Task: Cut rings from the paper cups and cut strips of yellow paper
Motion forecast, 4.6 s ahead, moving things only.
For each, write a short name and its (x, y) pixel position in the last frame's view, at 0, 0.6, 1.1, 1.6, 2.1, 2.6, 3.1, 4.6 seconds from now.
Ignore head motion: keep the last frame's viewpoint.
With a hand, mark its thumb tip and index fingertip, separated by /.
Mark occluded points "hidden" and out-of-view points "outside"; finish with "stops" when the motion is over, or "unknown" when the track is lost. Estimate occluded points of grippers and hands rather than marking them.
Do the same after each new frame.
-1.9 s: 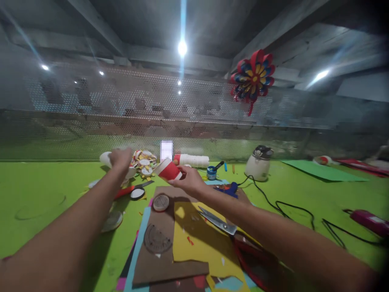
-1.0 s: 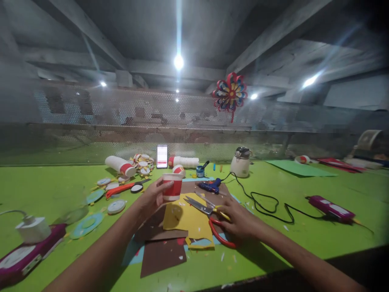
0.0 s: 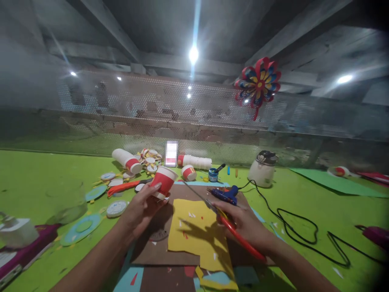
red and white paper cup: (163, 182) (172, 187) (172, 185) (179, 196) (175, 196) (174, 198) (175, 198) (177, 199)
large red-handled scissors: (220, 214) (225, 229) (228, 222) (235, 231) (227, 237) (226, 238) (226, 239) (222, 242)
left hand: (161, 186)/(162, 184) (164, 186)/(168, 180) (175, 194)/(162, 179) (174, 191)/(171, 175) (170, 188)/(171, 180) (170, 188)/(168, 181) (170, 188)/(169, 181) (172, 192)/(171, 184)
right hand: (217, 225)/(208, 206) (222, 243)/(216, 226) (225, 237)/(218, 220) (227, 246)/(221, 227) (221, 248)/(213, 242) (218, 245)/(212, 239) (218, 250)/(210, 240) (214, 253)/(212, 259)

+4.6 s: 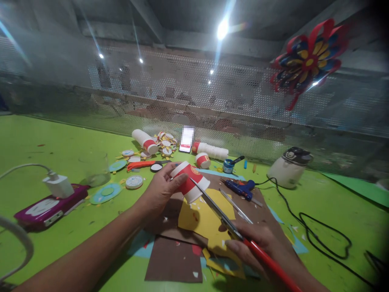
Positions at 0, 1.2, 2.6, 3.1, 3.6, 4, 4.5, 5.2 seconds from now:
red and white paper cup: (191, 182) (192, 185) (190, 190) (188, 188) (181, 170) (186, 172) (190, 176) (195, 178)
large red-handled scissors: (234, 231) hidden hidden hidden hidden (236, 223) (233, 220) (231, 220)
left hand: (187, 174)/(186, 166) (190, 174)/(187, 169) (184, 191)/(191, 168) (185, 191)/(189, 174) (184, 179)/(180, 163) (187, 183)/(184, 167) (192, 186)/(187, 165) (193, 191)/(190, 165)

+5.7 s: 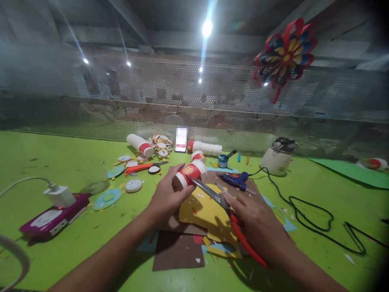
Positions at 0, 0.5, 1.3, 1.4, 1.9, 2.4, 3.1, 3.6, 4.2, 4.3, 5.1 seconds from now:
left hand: (194, 185)/(186, 164) (192, 180)/(187, 163) (188, 179)/(188, 164) (189, 178)/(188, 164) (192, 181)/(188, 164) (190, 177)/(187, 163) (191, 176)/(195, 175) (193, 179)/(195, 170) (188, 174)/(191, 170) (188, 174)/(192, 172) (188, 173)/(189, 171)
right hand: (234, 212)/(217, 193) (234, 212)/(215, 195) (230, 216)/(211, 207) stops

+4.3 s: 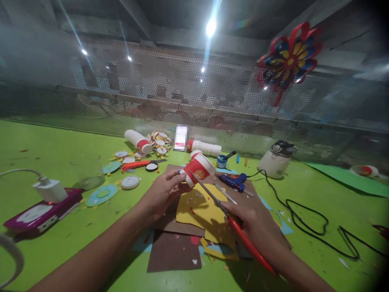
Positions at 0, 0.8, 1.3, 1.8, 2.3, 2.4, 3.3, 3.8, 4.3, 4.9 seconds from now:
right hand: (227, 217)/(212, 207) (225, 219)/(209, 207) (226, 224)/(211, 211) (225, 224)/(211, 211) (225, 224)/(211, 213) (224, 225)/(210, 214) (226, 223)/(211, 212) (226, 226)/(212, 212) stops

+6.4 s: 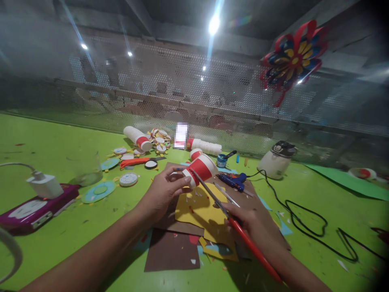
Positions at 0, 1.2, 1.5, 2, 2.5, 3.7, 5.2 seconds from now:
red and white paper cup: (199, 170) (198, 170) (198, 172) (196, 170) (196, 171) (196, 174) (190, 178)
large red-handled scissors: (226, 213) (226, 216) (226, 215) (225, 216) (225, 214) (224, 215) (232, 204)
left hand: (193, 178)/(189, 169) (189, 174)/(188, 172) (192, 175)/(190, 173) (189, 172)/(188, 171) (191, 175)/(193, 172) (193, 178)/(196, 174) (186, 172)/(192, 168)
right hand: (226, 224)/(212, 213) (227, 222)/(212, 215) (226, 226)/(209, 210) (226, 222)/(208, 215) (228, 225)/(210, 209) (226, 227)/(212, 213) (230, 211)/(218, 193)

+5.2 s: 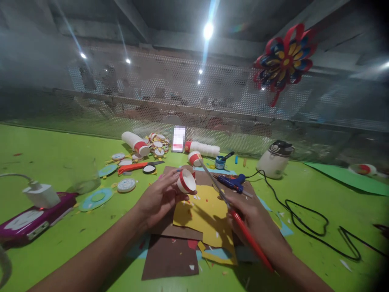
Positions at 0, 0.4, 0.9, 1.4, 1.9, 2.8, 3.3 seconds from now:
red and white paper cup: (186, 182) (193, 190) (197, 194) (194, 185) (182, 174) (188, 177) (187, 176)
large red-handled scissors: (229, 206) (228, 212) (229, 216) (234, 213) (227, 218) (227, 219) (230, 214)
left hand: (182, 175)/(188, 172) (186, 181)/(197, 182) (189, 185)/(198, 181) (193, 185)/(195, 174) (180, 171)/(179, 159) (193, 185)/(187, 168) (190, 182)/(184, 168)
right hand: (228, 214)/(215, 196) (229, 215)/(215, 195) (235, 224)/(218, 202) (226, 215)/(216, 196) (218, 224)/(214, 216) (217, 230)/(213, 219) (218, 222)/(215, 206)

